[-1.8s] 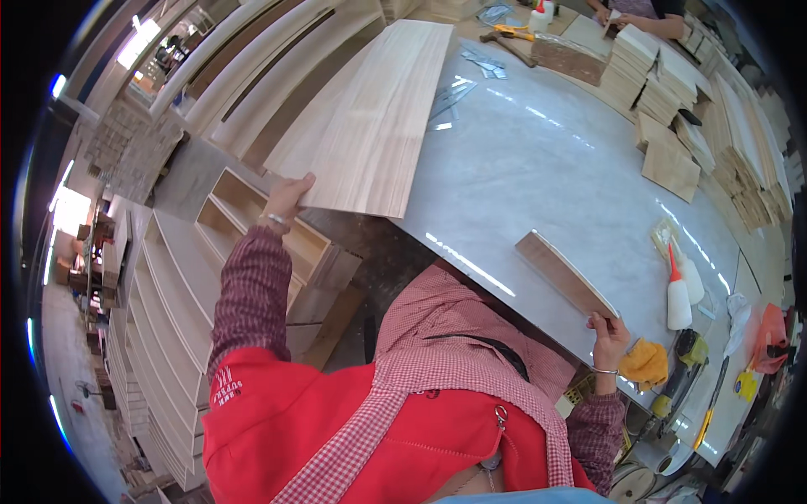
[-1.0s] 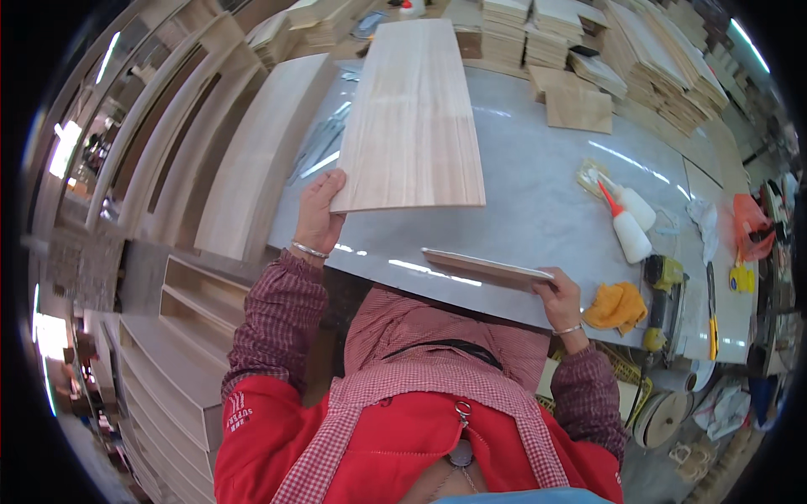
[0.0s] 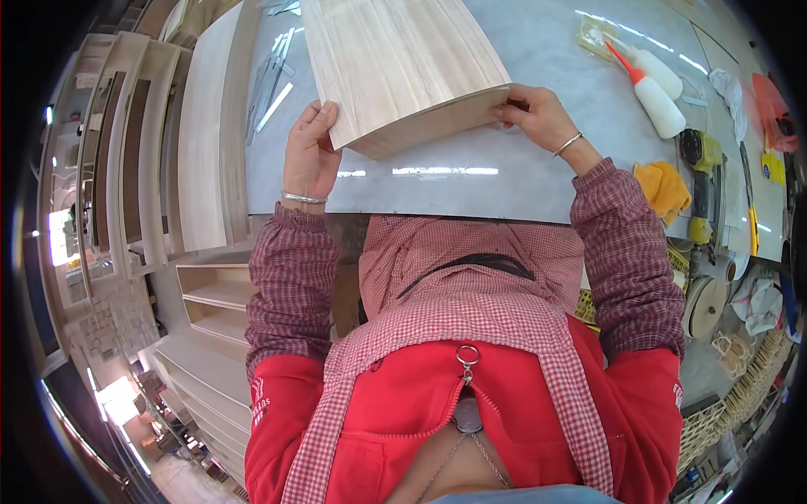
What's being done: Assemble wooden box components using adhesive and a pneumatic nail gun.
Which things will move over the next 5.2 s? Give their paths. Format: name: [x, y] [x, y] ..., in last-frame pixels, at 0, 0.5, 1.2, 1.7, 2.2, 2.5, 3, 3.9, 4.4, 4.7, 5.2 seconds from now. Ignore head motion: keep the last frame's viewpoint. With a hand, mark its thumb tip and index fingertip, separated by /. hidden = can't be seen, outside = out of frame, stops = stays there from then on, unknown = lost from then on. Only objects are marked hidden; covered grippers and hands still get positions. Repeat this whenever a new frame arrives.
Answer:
long wooden board: [397, 44] [400, 47] [400, 61] [404, 66] [401, 55] [402, 55] [403, 56] [407, 60] [406, 62] [404, 58] [413, 50]
small wooden end panel: [426, 126] [430, 127] [431, 130] [431, 130] [436, 123] [436, 124] [437, 122] [445, 121] stops
left hand: [331, 109]/[335, 103] [337, 109]/[341, 105] [367, 149]/[350, 122] [369, 143]/[355, 118] [364, 136]/[351, 114] [362, 136]/[349, 113] [365, 135]/[351, 113] [414, 116]/[418, 90] stops
right hand: [499, 114]/[495, 108] [500, 115]/[493, 107] [508, 104]/[496, 86] [509, 98]/[498, 81] [512, 98]/[512, 84] [513, 95]/[511, 84] [512, 96]/[511, 85] [509, 90]/[496, 75] [510, 92]/[499, 76] [508, 90]/[496, 75] [589, 124]/[591, 98]

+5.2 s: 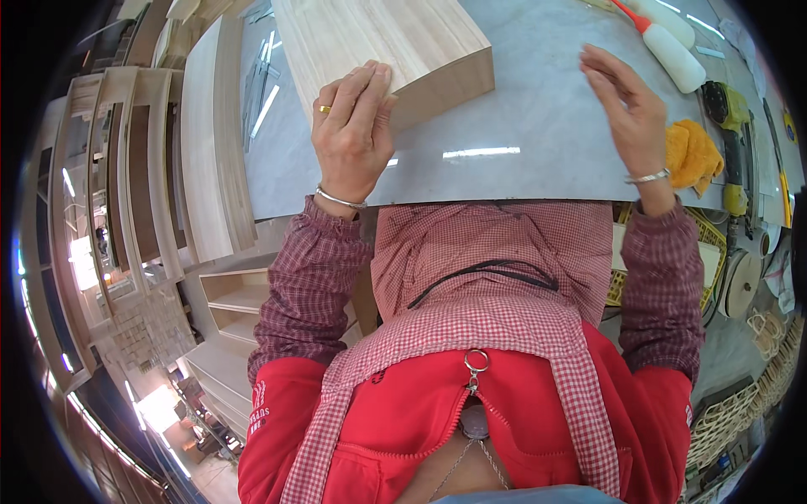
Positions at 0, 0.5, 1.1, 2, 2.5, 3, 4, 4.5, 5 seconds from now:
long wooden board: [376, 28] [373, 39] [372, 48] [377, 47] [384, 52] [385, 49] [368, 39] [370, 45] [371, 45]
yellow pneumatic nail gun: [733, 139] [731, 127] [721, 99] [537, 103] [537, 103] [537, 103] [593, 90] [554, 76] [519, 78]
left hand: [389, 99]/[393, 72] [388, 97]/[390, 70] [395, 90]/[394, 64] [393, 92]/[391, 66] [391, 91]/[392, 66] [390, 93]/[391, 68] [400, 87]/[396, 65] [402, 86]/[398, 65] unknown
right hand: [595, 79]/[592, 49] [726, 162]/[738, 138] [731, 141]/[730, 120] [546, 74]/[542, 28] [480, 54]/[463, 36] [479, 54]/[463, 36] [611, 125]/[624, 80] [617, 85]/[622, 88] [586, 78]/[594, 81]

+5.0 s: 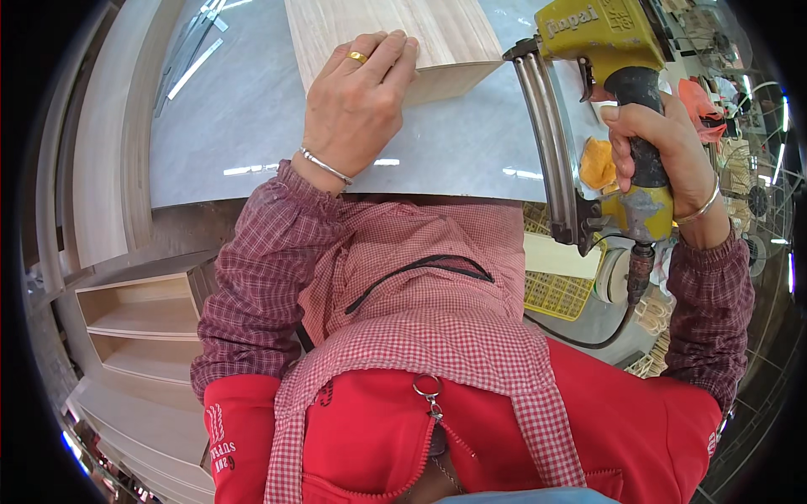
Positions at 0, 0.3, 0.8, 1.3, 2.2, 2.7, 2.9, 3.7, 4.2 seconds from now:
long wooden board: [392, 16] [391, 16] [387, 15] [381, 17] [368, 21] [377, 18] [389, 15] stops
small wooden end panel: [439, 83] [439, 83] [437, 82] [436, 83] [389, 91] [394, 91] [405, 89] [408, 84] [397, 86]
yellow pneumatic nail gun: [615, 107] [613, 107] [583, 96] [567, 94] [516, 79] [538, 82] [544, 82] [554, 81] [555, 82]
right hand: [612, 114]/[599, 114] [611, 111]/[599, 112] [590, 118]/[580, 119] [568, 119]/[560, 116] [525, 120]/[514, 108] [539, 134]/[527, 119] [548, 129]/[533, 115] [559, 130]/[542, 113] [555, 133]/[544, 119]

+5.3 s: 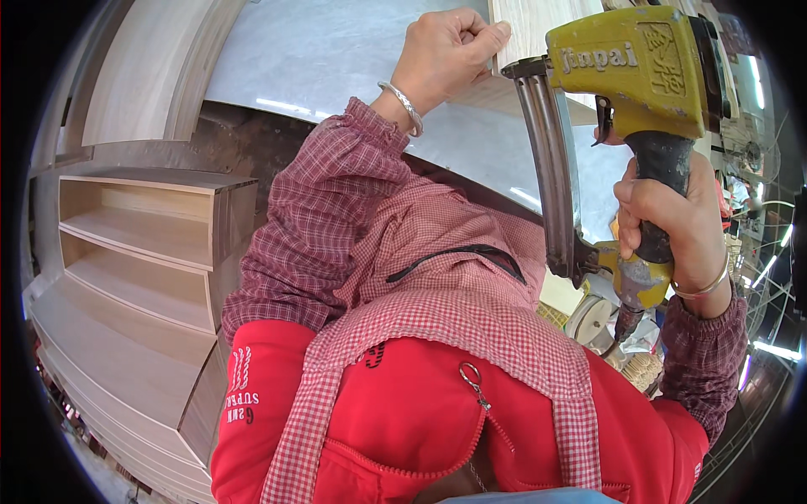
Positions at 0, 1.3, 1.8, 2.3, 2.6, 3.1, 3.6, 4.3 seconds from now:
long wooden board: [536, 19] outside outside [622, 176] [598, 152] [521, 38] [512, 9] [512, 9]
small wooden end panel: [502, 97] [490, 110] hidden hidden hidden hidden hidden hidden
small wooden end panel: hidden [639, 50] [639, 50] [639, 50] [639, 50] [639, 50] [639, 50] [647, 74]
yellow pneumatic nail gun: [633, 141] [645, 218] [642, 212] [648, 228] stops
left hand: [502, 32]/[487, 53] outside outside [660, 21]/[628, 9] [687, 52]/[699, 40] [534, 34]/[539, 10] [607, 49]/[596, 39] [610, 51]/[610, 43]
right hand: [624, 189]/[614, 171] [635, 234]/[653, 225] [632, 220]/[650, 219] [718, 242]/[756, 227] [650, 238]/[650, 247] [565, 92]/[554, 106] [627, 82]/[630, 79] [663, 113]/[666, 123]

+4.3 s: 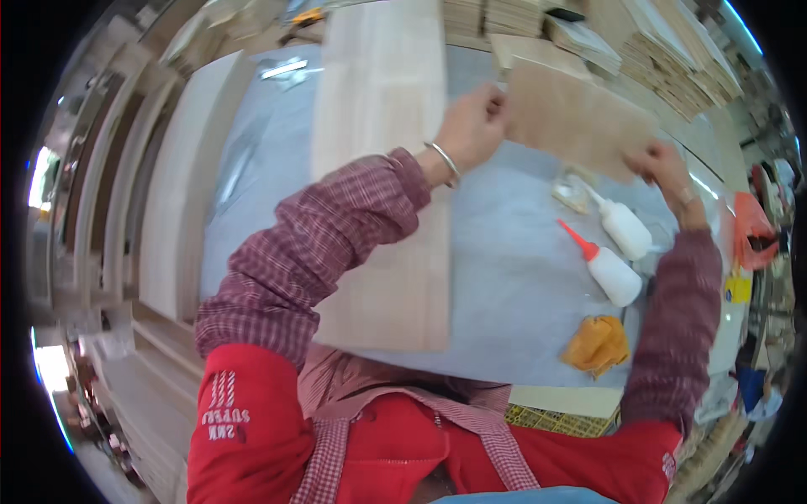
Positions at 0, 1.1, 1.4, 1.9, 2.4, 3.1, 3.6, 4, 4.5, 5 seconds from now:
long wooden board: [382, 145] [404, 204] [395, 211] [403, 220] [399, 221] [395, 244] stops
small wooden end panel: [577, 118] [457, 329] [405, 314] [406, 318] [405, 320] [412, 348] stops
left hand: [508, 123]/[509, 111] [294, 227]/[306, 220] [296, 233]/[308, 223] [308, 236]/[316, 228] [312, 241]/[320, 232] [343, 342]/[335, 317] [334, 338]/[331, 318] [332, 335]/[331, 318] [340, 338]/[335, 318] [344, 341]/[339, 321]
right hand: [630, 155]/[640, 166] [511, 342]/[523, 335] [470, 318]/[472, 306] [470, 322]/[475, 310] [469, 325]/[471, 308] [491, 339]/[488, 322] [499, 345]/[507, 332] [498, 347]/[502, 336] [496, 350]/[502, 337] [496, 343]/[493, 328]

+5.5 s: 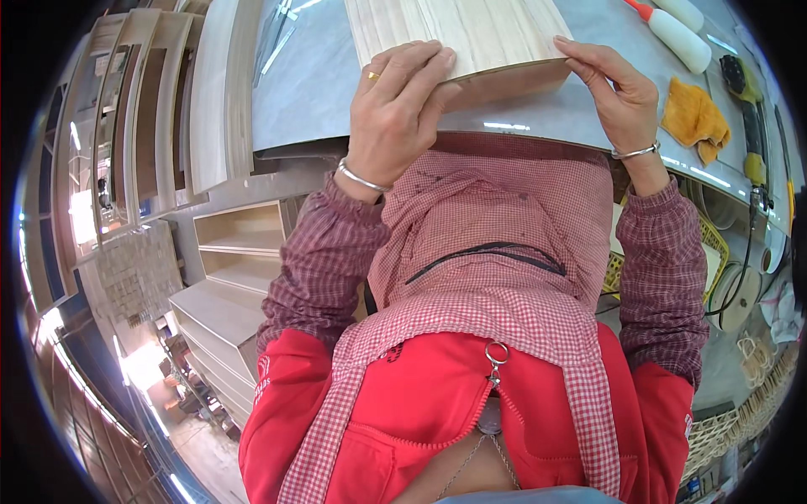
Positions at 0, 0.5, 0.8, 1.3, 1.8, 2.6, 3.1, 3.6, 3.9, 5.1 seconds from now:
long wooden board: [456, 23] [454, 13] [452, 16] [456, 11] [452, 1] [449, 17] [449, 17] [451, 30] [455, 28] hidden
yellow pneumatic nail gun: [749, 116] [749, 116] [749, 116] [749, 116] [749, 116] [749, 116] [749, 116] [747, 102] [767, 123] [691, 119]
left hand: [442, 78]/[451, 54] [451, 83]/[459, 61] [445, 86]/[455, 62] [437, 86]/[451, 61] [427, 86]/[439, 63] [431, 84]/[440, 59] [430, 85]/[441, 61] [430, 82]/[441, 57] [442, 80]/[456, 53] unknown
right hand: [574, 63]/[559, 43] [577, 65]/[564, 46] [575, 64]/[562, 46] [585, 75]/[581, 43] [571, 76]/[571, 50] [556, 61]/[549, 40] [586, 65]/[585, 26] [748, 131]/[759, 112] [765, 148]/[770, 143] [684, 131]/[683, 123]

